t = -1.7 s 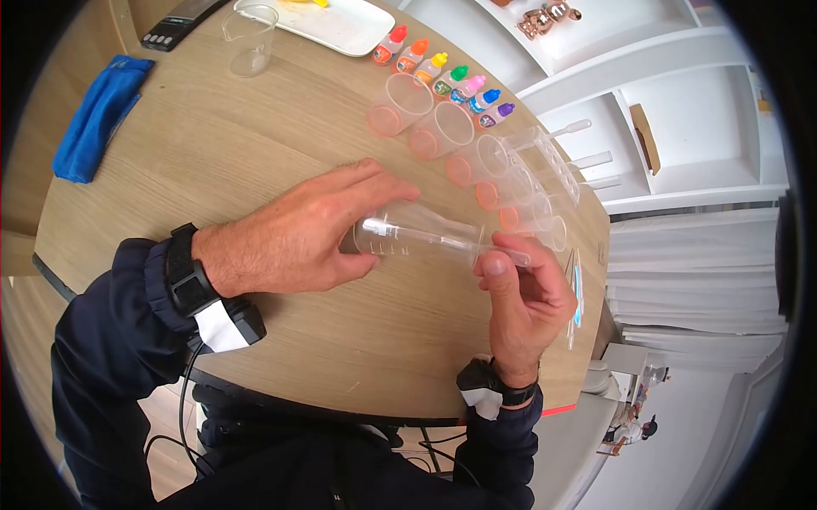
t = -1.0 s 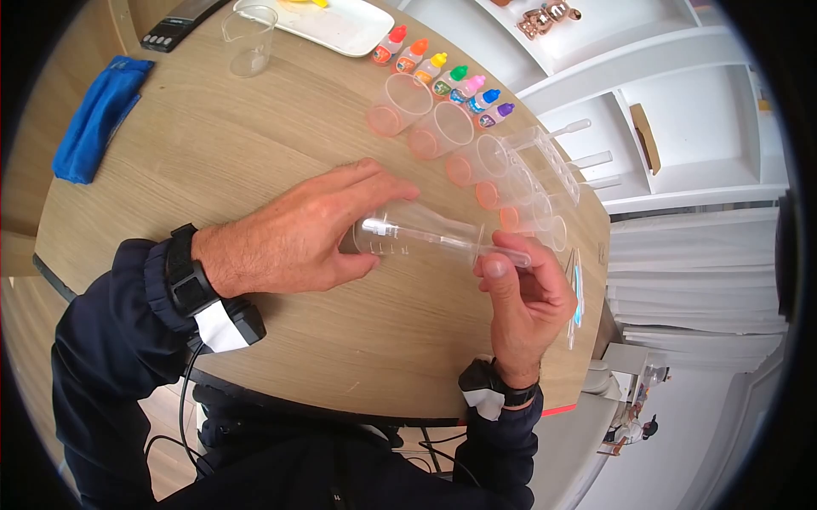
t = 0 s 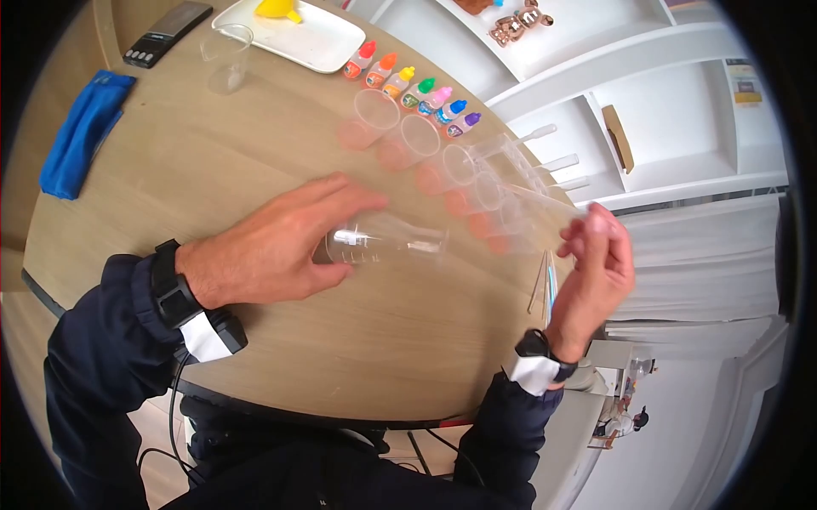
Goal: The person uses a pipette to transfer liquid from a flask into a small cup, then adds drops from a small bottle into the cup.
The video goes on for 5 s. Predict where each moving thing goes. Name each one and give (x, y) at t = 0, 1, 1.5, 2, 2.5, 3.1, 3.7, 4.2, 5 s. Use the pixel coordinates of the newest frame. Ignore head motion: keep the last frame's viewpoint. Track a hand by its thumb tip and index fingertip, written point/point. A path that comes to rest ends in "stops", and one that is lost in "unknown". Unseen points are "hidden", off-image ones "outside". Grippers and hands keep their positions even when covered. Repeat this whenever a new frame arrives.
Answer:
clear plastic pipette: (546, 200) (472, 258) (429, 246) (427, 247) (444, 251) (519, 185) (529, 261) (517, 263) (429, 248)
right hand: (597, 216)/(591, 208) (505, 261)/(509, 249) (450, 252)/(460, 237) (449, 256)/(458, 241) (468, 260)/(477, 241) (558, 197)/(555, 195) (581, 281)/(572, 265) (568, 271)/(559, 264) (446, 263)/(457, 251)

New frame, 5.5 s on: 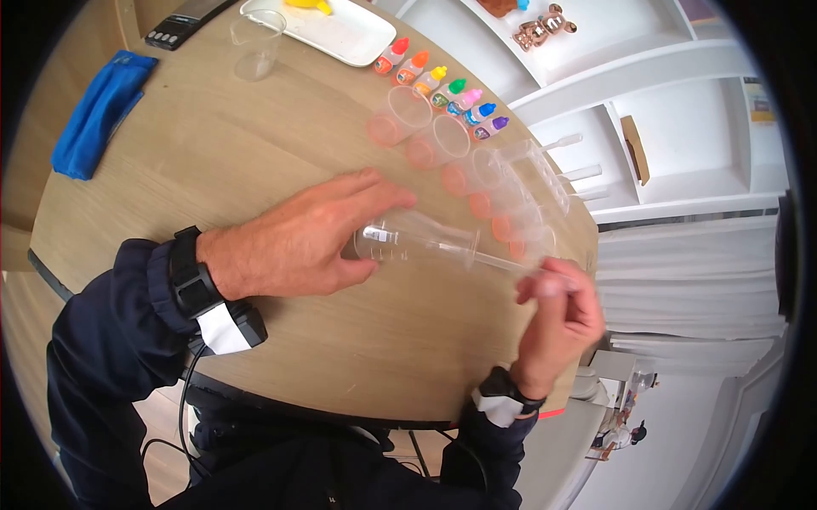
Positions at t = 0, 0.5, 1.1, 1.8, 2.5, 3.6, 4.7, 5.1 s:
clear glass conical flask: (406, 240) (406, 238) (411, 234) (456, 231) (451, 229) (390, 130) (425, 75) (425, 75)
clear plastic pipette: (506, 265) (518, 153) (539, 238) (515, 258) (506, 257) (517, 264) (563, 263) (594, 264)
left hand: (364, 259)/(411, 201) (365, 260)/(409, 200) (368, 256)/(408, 197) (351, 254)/(394, 196) (352, 253)/(394, 192) (325, 147)/(311, 77) (307, 111)/(296, 93) (241, 36)/outside
right hand: (543, 278)/(547, 262) (562, 162)/(562, 156) (598, 256)/(581, 242) (568, 264)/(549, 255) (558, 262)/(541, 252) (564, 272)/(548, 261) (605, 284)/(591, 269) (620, 299)/(614, 284)

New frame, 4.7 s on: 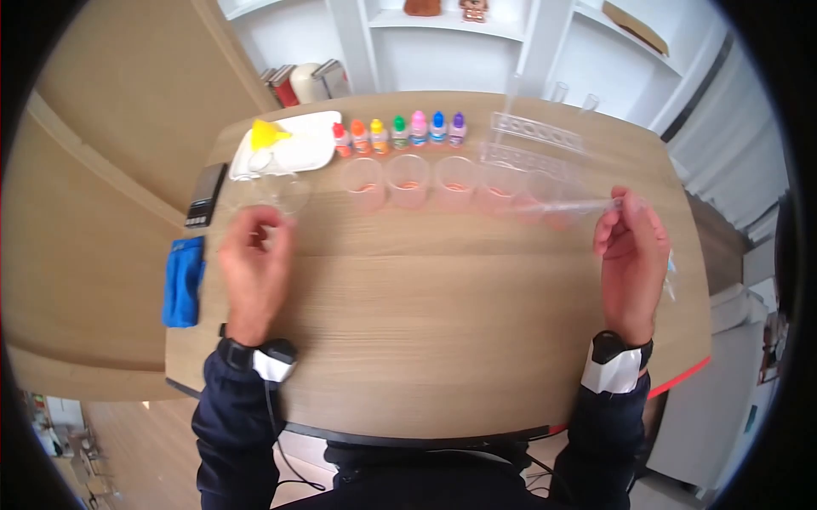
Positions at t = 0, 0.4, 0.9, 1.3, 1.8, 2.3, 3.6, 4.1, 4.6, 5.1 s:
clear plastic pipette: (571, 207) (629, 179) (615, 181) (611, 185) (601, 188) (594, 189) (606, 166) (649, 155) (623, 156) (627, 154)
small clear glass beaker: (243, 199) (243, 199) (248, 202) (280, 226) (409, 258) (422, 260) (410, 262) (446, 285) (452, 308) (453, 310)
left hand: (287, 226)/(273, 220) (228, 206)/(187, 186) (259, 209)/(223, 186) (284, 246)/(267, 204) (374, 314)/(380, 241) (274, 205)/(246, 187) (404, 297)/(397, 228) (444, 318)/(442, 259) (442, 341)/(445, 272) (404, 317)/(423, 261)
right hand: (632, 196)/(610, 190) (681, 198)/(665, 186) (669, 196)/(653, 182) (665, 196)/(649, 183) (661, 193)/(641, 183) (654, 191)/(633, 182) (663, 194)/(647, 181) (650, 194)/(644, 175) (570, 204)/(608, 162) (568, 205)/(613, 153)

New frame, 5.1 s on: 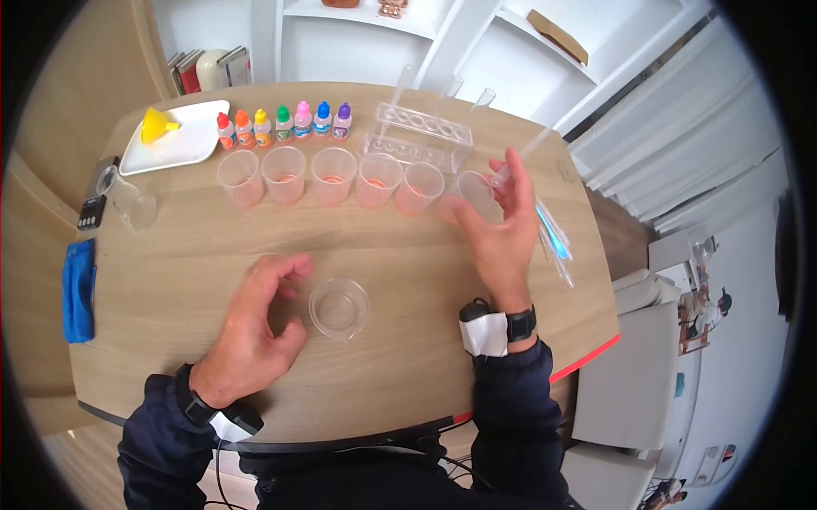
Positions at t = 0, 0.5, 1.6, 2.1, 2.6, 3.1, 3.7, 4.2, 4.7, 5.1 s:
clear plastic pipette: (525, 153) (479, 176) (365, 272) (340, 287) (326, 283) (330, 289) (330, 284) (425, 293) (403, 294) (363, 295)
translucent plastic cup: (472, 200) (371, 273) (271, 250) (286, 268) (289, 272) (289, 271) (289, 270) (263, 245) (267, 248) (284, 266)
left hand: (291, 319)/(304, 261) (297, 328)/(267, 243) (262, 273)/(252, 214) (274, 286)/(279, 231) (272, 286)/(283, 237) unknown
right hand: (456, 200)/(509, 151) (361, 309)/(436, 195) (443, 336)/(428, 263) (359, 325)/(367, 270) (356, 313)/(368, 271) (361, 307)/(373, 278) (358, 312)/(374, 271) (464, 293)/(470, 266) (427, 298)/(450, 276) (381, 323)/(409, 277)

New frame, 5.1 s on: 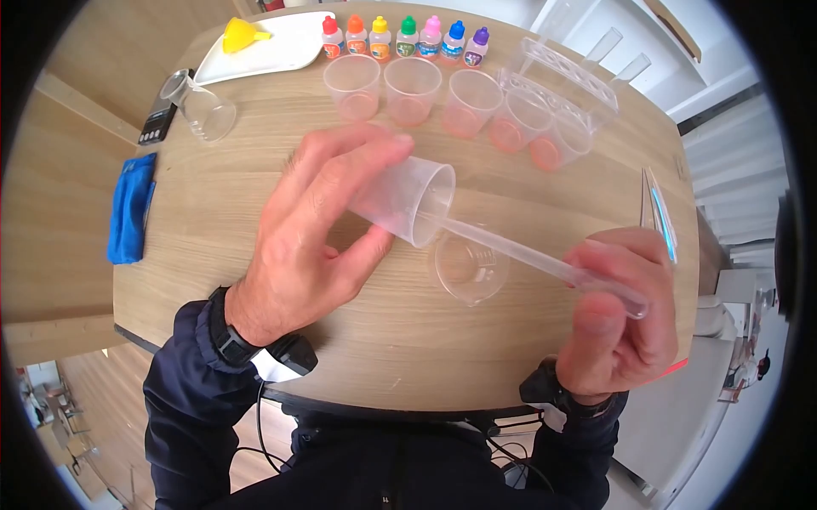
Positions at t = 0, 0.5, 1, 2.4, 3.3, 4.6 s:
clear plastic pipette: (530, 256) (492, 250) (510, 252) (493, 254) (529, 267) (506, 263)
translucent plastic cup: (403, 196) (417, 216) (415, 211) (416, 213) (413, 212) (425, 232)
left hand: (387, 219)/(402, 143) (396, 232)/(418, 161) (393, 229)/(413, 154) (389, 229)/(407, 151) (386, 229)/(404, 149) (401, 244)/(418, 167)
right hand: (549, 300)/(590, 246) (500, 287)/(545, 244) (512, 296)/(562, 240) (515, 314)/(562, 245) (566, 323)/(594, 247) (536, 347)/(579, 250)

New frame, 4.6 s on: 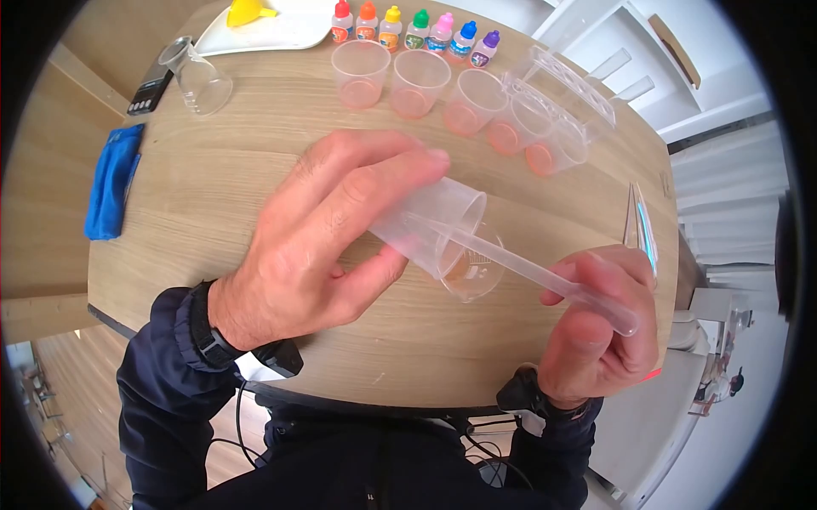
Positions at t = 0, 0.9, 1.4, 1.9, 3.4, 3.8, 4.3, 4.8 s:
clear plastic pipette: (513, 261) (517, 267) (570, 277) (549, 263) (593, 280) (573, 278) (504, 265) (482, 261)
translucent plastic cup: (430, 224) (429, 225) (394, 172) (424, 214) (396, 173) (399, 176) (433, 231) (433, 235)
left hand: (400, 235)/(433, 157) (398, 233)/(431, 155) (363, 201)/(396, 114) (392, 231)/(428, 152) (370, 205)/(398, 117) (369, 202)/(398, 118) (398, 236)/(434, 164) (396, 239)/(438, 173)
right hand: (542, 344)/(582, 254) (584, 347)/(605, 256) (637, 303)/(628, 261) (626, 355)/(625, 252) (661, 335)/(653, 264) (634, 308)/(639, 264) (522, 353)/(571, 264) (494, 330)/(546, 272)

